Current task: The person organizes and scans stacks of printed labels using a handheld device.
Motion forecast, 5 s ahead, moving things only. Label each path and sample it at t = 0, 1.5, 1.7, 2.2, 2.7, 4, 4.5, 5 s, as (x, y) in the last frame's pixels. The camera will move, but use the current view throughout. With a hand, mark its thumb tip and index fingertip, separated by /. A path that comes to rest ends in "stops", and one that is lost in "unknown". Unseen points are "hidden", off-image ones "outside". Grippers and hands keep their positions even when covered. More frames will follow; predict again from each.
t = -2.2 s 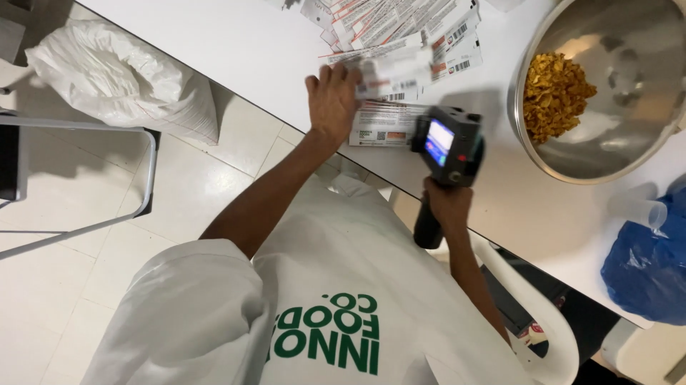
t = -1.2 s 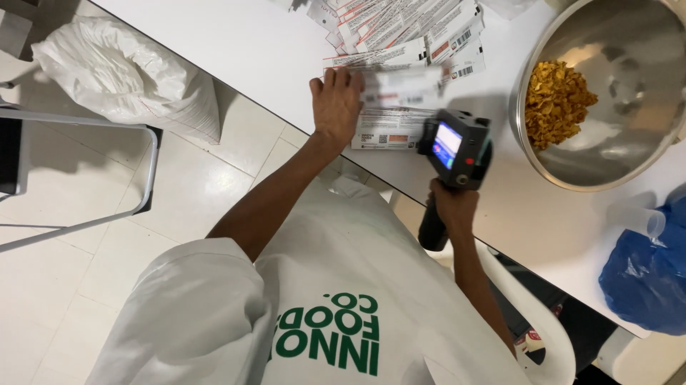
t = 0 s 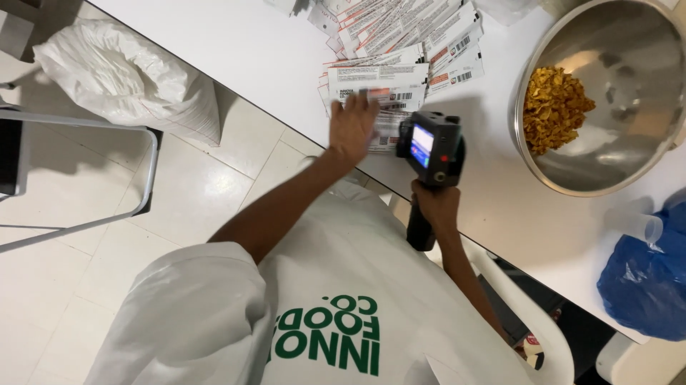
black handheld printer with screen: (433, 161) (459, 167) (431, 160) (432, 161) (475, 179) (423, 177) (428, 177) (466, 188)
white printed label: hidden (396, 98) (377, 82) hidden hidden hidden hidden hidden
white printed label: hidden (391, 136) (390, 130) (385, 78) (385, 78) hidden hidden hidden
white printed label: hidden hidden hidden (390, 134) (398, 110) hidden hidden hidden
white printed label: hidden hidden hidden hidden hidden (382, 141) (377, 86) hidden
left hand: (377, 135)/(373, 108) (343, 107)/(356, 84) (367, 132)/(373, 122) (372, 132)/(382, 117) (365, 118)/(366, 113) (367, 149)/(368, 137) (374, 143)/(374, 124) (361, 143)/(362, 142)
right hand: (412, 186)/(414, 192) (436, 187)/(438, 189) (414, 187)/(416, 192) (412, 185)/(414, 191) (443, 198)/(447, 200) (403, 201)/(404, 204) (404, 201)/(405, 206) (435, 207)/(436, 211)

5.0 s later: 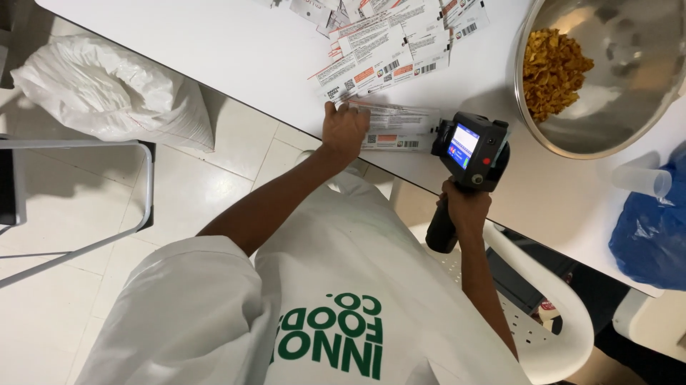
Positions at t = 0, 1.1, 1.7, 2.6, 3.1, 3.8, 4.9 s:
black handheld printer with screen: (469, 164) (432, 156) (437, 157) (460, 163) (447, 152) (459, 160) (448, 155)
white printed label: (394, 126) (366, 69) hidden hidden hidden hidden hidden
white printed label: hidden (387, 123) (360, 69) hidden hidden hidden hidden
white printed label: hidden hidden (388, 128) (361, 68) hidden hidden hidden
white printed label: hidden hidden hidden (391, 117) (363, 66) hidden hidden
white printed label: hidden hidden hidden hidden (390, 126) (360, 64) hidden
white printed label: hidden hidden hidden hidden hidden (392, 128) (363, 64)
right hand: (440, 186)/(442, 190) (413, 181)/(416, 185) (419, 182)/(421, 185) (427, 188)/(436, 189) (424, 178)/(427, 184) (433, 184)/(437, 186) (428, 179)/(429, 184)

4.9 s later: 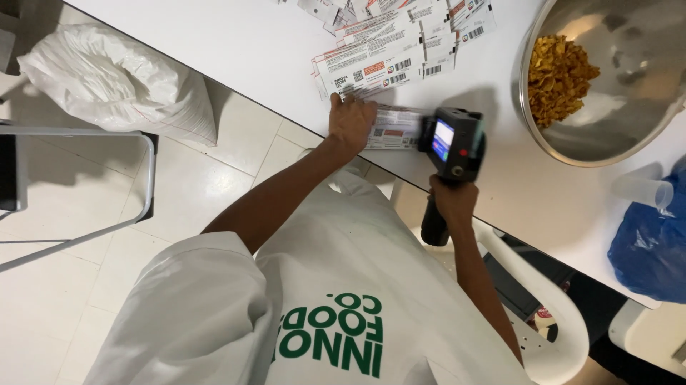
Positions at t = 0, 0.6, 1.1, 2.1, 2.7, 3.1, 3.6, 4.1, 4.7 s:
black handheld printer with screen: (452, 158) (456, 160) (444, 155) (432, 159) (433, 152) (430, 153) (442, 156) (450, 159) (448, 157)
white printed label: (393, 127) (370, 74) hidden hidden hidden hidden hidden hidden hidden
white printed label: hidden (392, 125) (361, 68) hidden hidden hidden hidden hidden hidden
white printed label: hidden hidden (390, 124) (366, 73) hidden hidden hidden hidden hidden
white printed label: hidden hidden hidden (389, 125) (369, 45) (369, 45) (369, 45) (369, 45) hidden
white printed label: hidden hidden hidden hidden (385, 125) (375, 72) hidden hidden hidden
white printed label: hidden hidden hidden hidden hidden hidden (388, 127) (385, 79) (359, 49)
white printed label: hidden hidden hidden hidden hidden hidden hidden (391, 129) (380, 95)
left hand: (362, 126)/(366, 122) (363, 125)/(366, 125) (360, 129)/(366, 125) (368, 139)/(369, 124) (363, 133)/(365, 115) (369, 132)/(369, 105) (361, 115)/(366, 99) (353, 98)/(356, 77) (358, 99)/(356, 98)
right hand: (431, 182)/(432, 186) (432, 183)/(434, 191) (427, 182)/(429, 188) (413, 183)/(417, 188) (419, 177)/(421, 182) (412, 180)/(414, 185) (421, 183)/(422, 187) (430, 183)/(433, 186) (424, 184)/(427, 190)

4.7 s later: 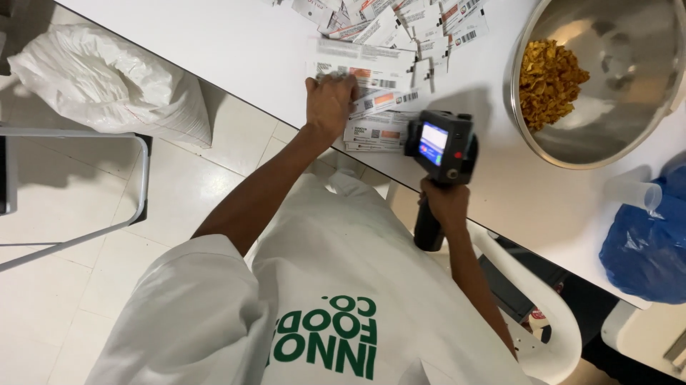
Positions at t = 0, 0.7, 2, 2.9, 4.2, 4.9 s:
black handheld printer with screen: (443, 160) (449, 162) (461, 156) (434, 153) (468, 175) (453, 179)
white printed label: (375, 98) (365, 79) hidden hidden hidden hidden
white printed label: (384, 133) (390, 132) (367, 74) hidden hidden hidden
white printed label: hidden hidden (396, 133) (370, 84) hidden hidden
left hand: (353, 102)/(351, 101) (360, 132)/(365, 124) (357, 138)/(367, 124) (363, 135)/(359, 110) (336, 85)/(344, 78) (379, 146)/(379, 129)
right hand: (418, 187)/(422, 193) (427, 186)/(429, 189) (437, 182)/(442, 184) (421, 181)/(423, 188) (448, 204)/(449, 198) (429, 204)/(432, 207)

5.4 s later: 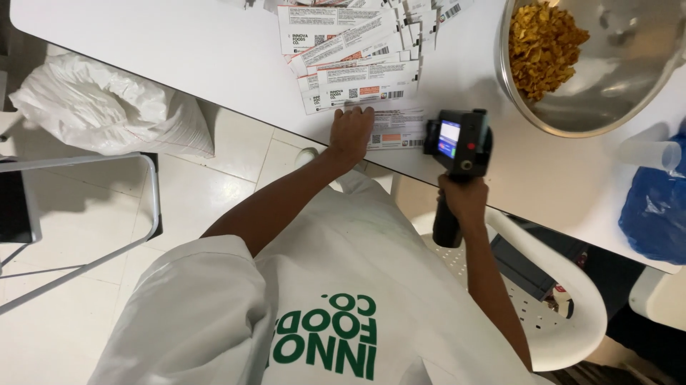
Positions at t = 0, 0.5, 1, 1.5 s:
black handheld printer with screen: (459, 156) (427, 149) (456, 149) (458, 144)
white printed label: (390, 128) (364, 68) hidden hidden
white printed label: hidden (381, 129) (381, 91) (361, 93)
left hand: (363, 136)/(367, 126) (370, 134)/(369, 108) (345, 101)/(345, 88) (356, 133)/(359, 123)
right hand: (440, 183)/(443, 184) (413, 177)/(418, 179) (437, 178)/(440, 182) (439, 174)/(445, 174)

